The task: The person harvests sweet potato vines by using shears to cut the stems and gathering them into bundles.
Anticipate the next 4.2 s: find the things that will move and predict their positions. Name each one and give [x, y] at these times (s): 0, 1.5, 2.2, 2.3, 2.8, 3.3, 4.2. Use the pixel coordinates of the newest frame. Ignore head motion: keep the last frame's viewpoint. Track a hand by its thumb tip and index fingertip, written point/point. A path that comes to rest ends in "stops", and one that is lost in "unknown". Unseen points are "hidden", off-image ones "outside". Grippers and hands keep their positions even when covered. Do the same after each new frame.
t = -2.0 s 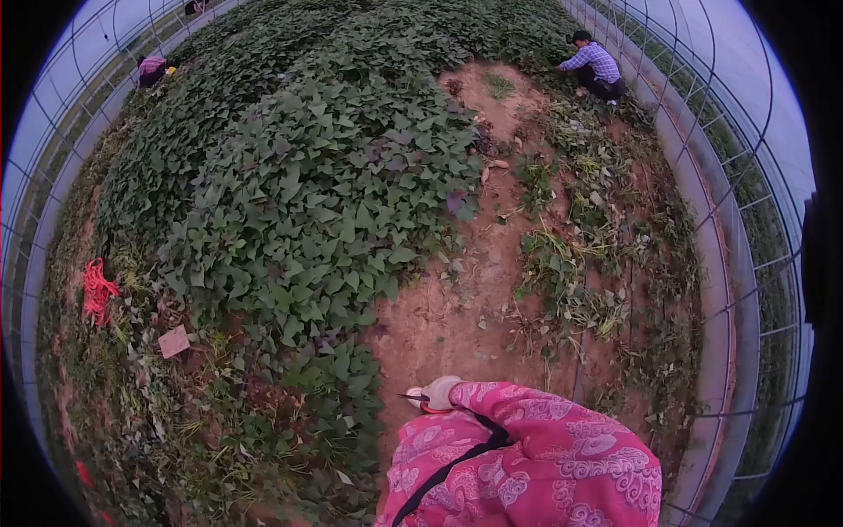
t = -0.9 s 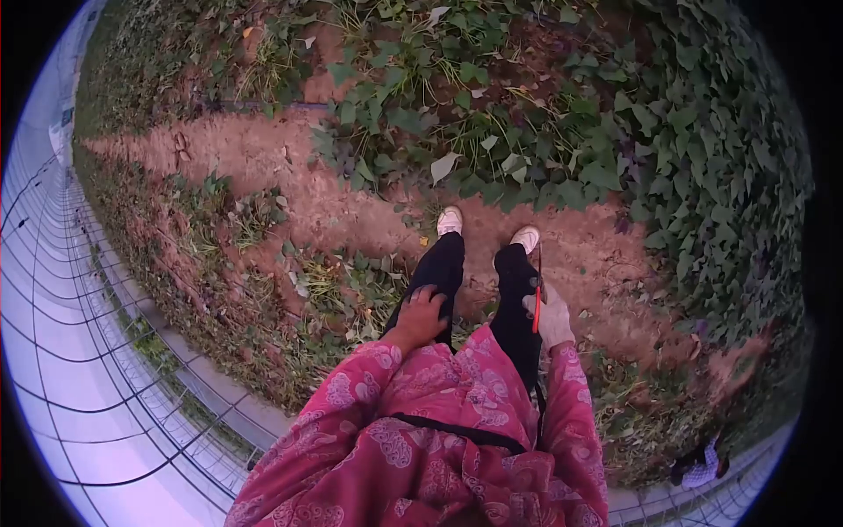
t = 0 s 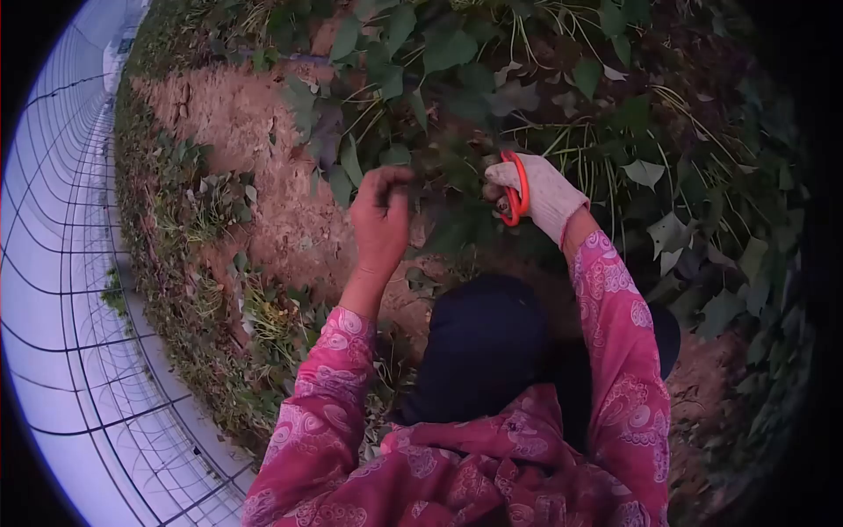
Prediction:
orange-handled shears: [511, 182] [422, 174] [395, 144] [369, 145] [389, 147] [388, 141] [431, 159]
bunch of sweet potato vine cuttings: hidden hidden hidden hidden [322, 136] [332, 128] [268, 221]
left hand: [401, 187]/[406, 177] [413, 243]/[418, 228] [397, 183]/[384, 160] [397, 185]/[386, 160] [353, 136]/[352, 132] [360, 133]/[362, 130] [264, 203]/[250, 205]
right hand: [490, 170]/[487, 171] [409, 185]/[417, 183] [378, 143]/[387, 147] [356, 143]/[365, 148] [379, 143]/[383, 146] [380, 134]/[378, 143] [425, 170]/[434, 174]

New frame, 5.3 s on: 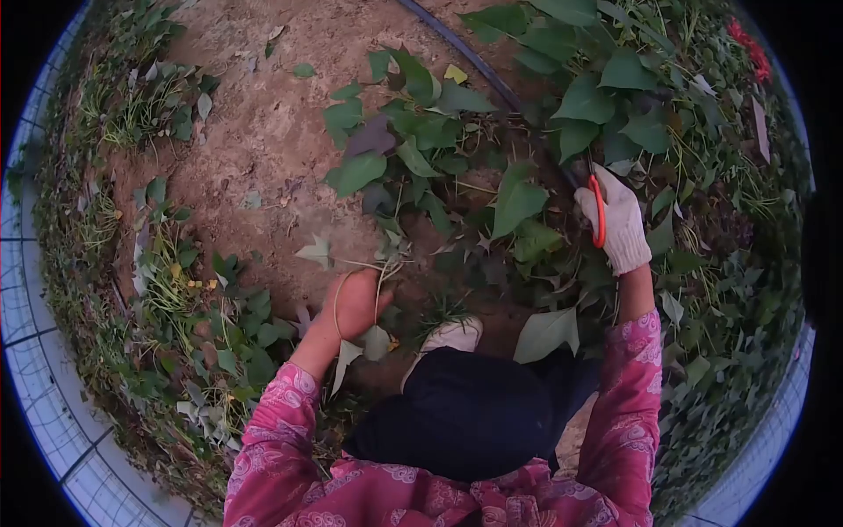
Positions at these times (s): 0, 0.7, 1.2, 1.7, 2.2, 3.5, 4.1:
orange-handled shears: [595, 195] [501, 145] [511, 172] [493, 183] [530, 142] [508, 182] [487, 177]
bunch of sweet potato vine cuttings: [366, 283] [355, 309] [342, 255] [414, 234] [391, 230] [430, 199] [421, 181]
left hand: [390, 294]/[379, 280] [383, 321]/[375, 304] [357, 259]/[358, 241] [436, 252]/[442, 233] [408, 239]/[410, 215] [450, 208]/[456, 193] [438, 194]/[448, 176]
right hand: [581, 193]/[581, 175] [493, 144]/[493, 143] [502, 177]/[504, 175] [493, 198]/[497, 189] [515, 141]/[506, 142] [491, 180]/[492, 190] [473, 166]/[467, 178]

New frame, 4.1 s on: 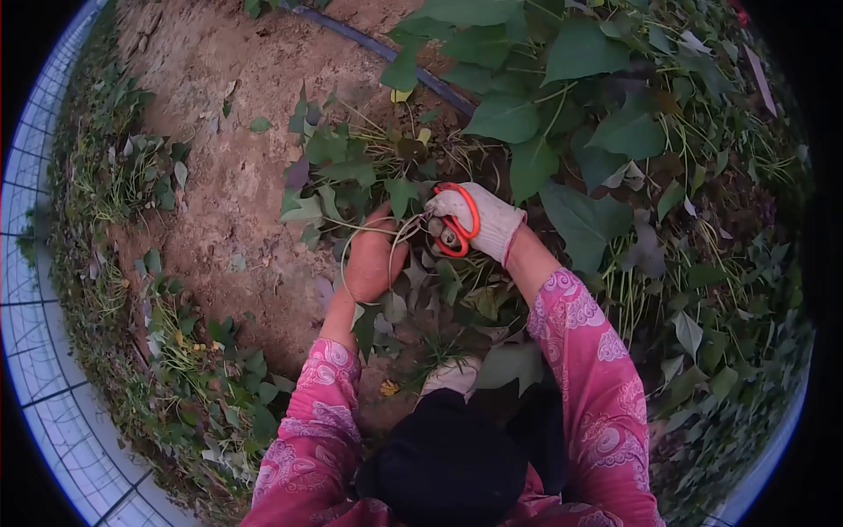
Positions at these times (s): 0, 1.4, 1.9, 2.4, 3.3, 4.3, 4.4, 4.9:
orange-handled shears: [450, 213] [409, 278] [379, 347] [430, 264] [481, 244] [460, 282] [483, 275] [513, 296]
bunch of sweet potato vine cuttings: [379, 231] [268, 352] [287, 344] [366, 297] [304, 242] [361, 278] [370, 263] [357, 187]
left hand: [400, 241]/[408, 219] [269, 351]/[272, 339] [289, 345]/[298, 335] [393, 311]/[401, 291] [312, 235]/[320, 219] [386, 302]/[393, 285] [396, 287]/[402, 272] [385, 204]/[385, 191]
right hand: [432, 205]/[429, 218] [389, 293]/[383, 255] [378, 359]/[381, 341] [423, 264]/[425, 239] [469, 261]/[466, 243] [465, 270]/[478, 267] [483, 264]/[493, 261] [506, 298]/[496, 273]

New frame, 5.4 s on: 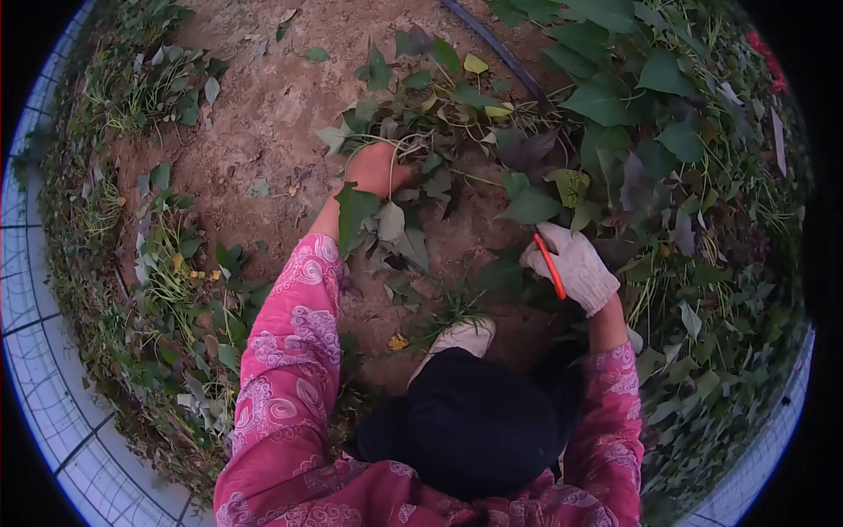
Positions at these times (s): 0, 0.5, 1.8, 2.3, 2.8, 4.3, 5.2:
orange-handled shears: [545, 256] [507, 202] [514, 192] [495, 191] [486, 218] [517, 240] [468, 269]
bunch of sweet potato vine cuttings: [389, 158] [357, 185] [417, 129] [426, 125] [424, 149] [310, 215] [410, 239]
left hand: [402, 170]/[398, 160] [335, 175]/[343, 167] [439, 132]/[433, 136] [445, 131]/[443, 136] [448, 148]/[454, 154] [303, 233]/[296, 205] [418, 267]/[410, 243]
right hand: [533, 260]/[538, 247] [487, 221]/[488, 215] [508, 179]/[500, 178] [501, 178]/[491, 174] [490, 198]/[480, 191] [491, 264]/[490, 213] [462, 286]/[473, 244]

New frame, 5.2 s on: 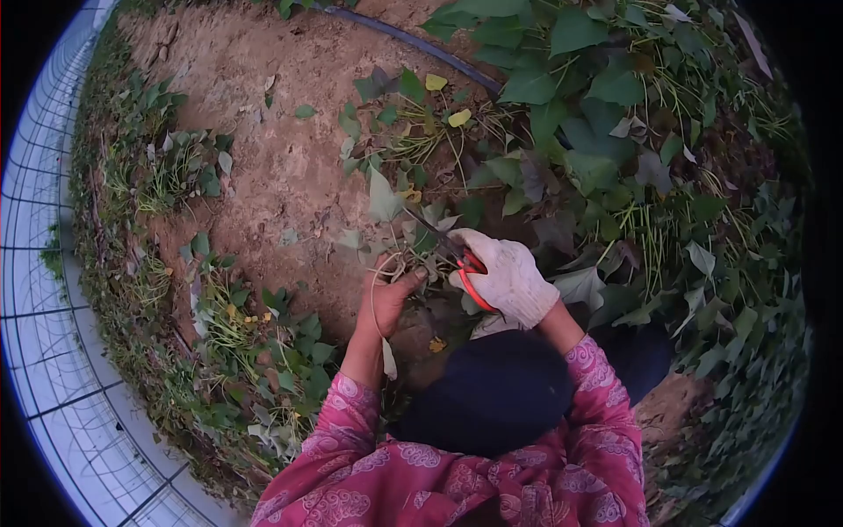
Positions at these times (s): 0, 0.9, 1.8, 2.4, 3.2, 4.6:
orange-handled shears: [461, 263] [506, 250] [503, 261] [571, 263] [627, 319] [725, 292]
bunch of sweet potato vine cuttings: [408, 250] [469, 246] [456, 250] [331, 219] [518, 249] [659, 242]
left hand: [421, 272]/[412, 254] [480, 264]/[481, 243] [467, 262]/[465, 251] [309, 209]/[307, 201] [525, 245]/[527, 207] [662, 255]/[654, 244]
right hand: [458, 279]/[461, 242] [497, 260]/[510, 217] [497, 275]/[496, 233] [562, 283]/[554, 248] [636, 327]/[637, 315] [727, 285]/[720, 279]

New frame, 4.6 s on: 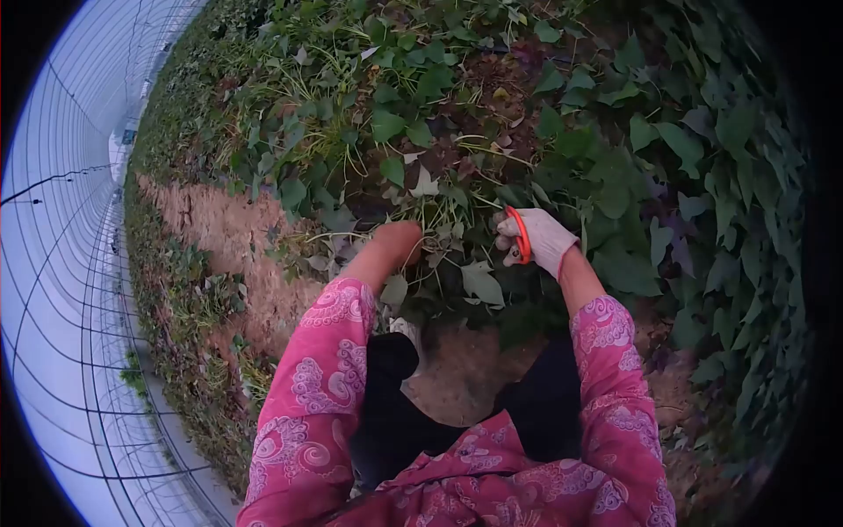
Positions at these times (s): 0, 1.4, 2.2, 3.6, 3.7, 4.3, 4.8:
orange-handled shears: [518, 232] [482, 230] [484, 216] [473, 195] [474, 196] [435, 200] [456, 211]
bunch of sweet potato vine cuttings: [408, 240] [419, 233] [387, 243] [398, 220] [385, 207] [404, 198] [357, 198]
left hand: [412, 248]/[413, 242] [428, 227]/[436, 220] [389, 245]/[393, 240] [411, 223]/[414, 214] [393, 205]/[395, 200] [428, 192]/[433, 182] [366, 178]/[376, 175]
right hand: [503, 226]/[499, 225] [475, 234]/[484, 233] [470, 218]/[475, 220] [462, 197]/[471, 201] [462, 201]/[470, 204] [426, 203]/[435, 210] [443, 211]/[452, 216]

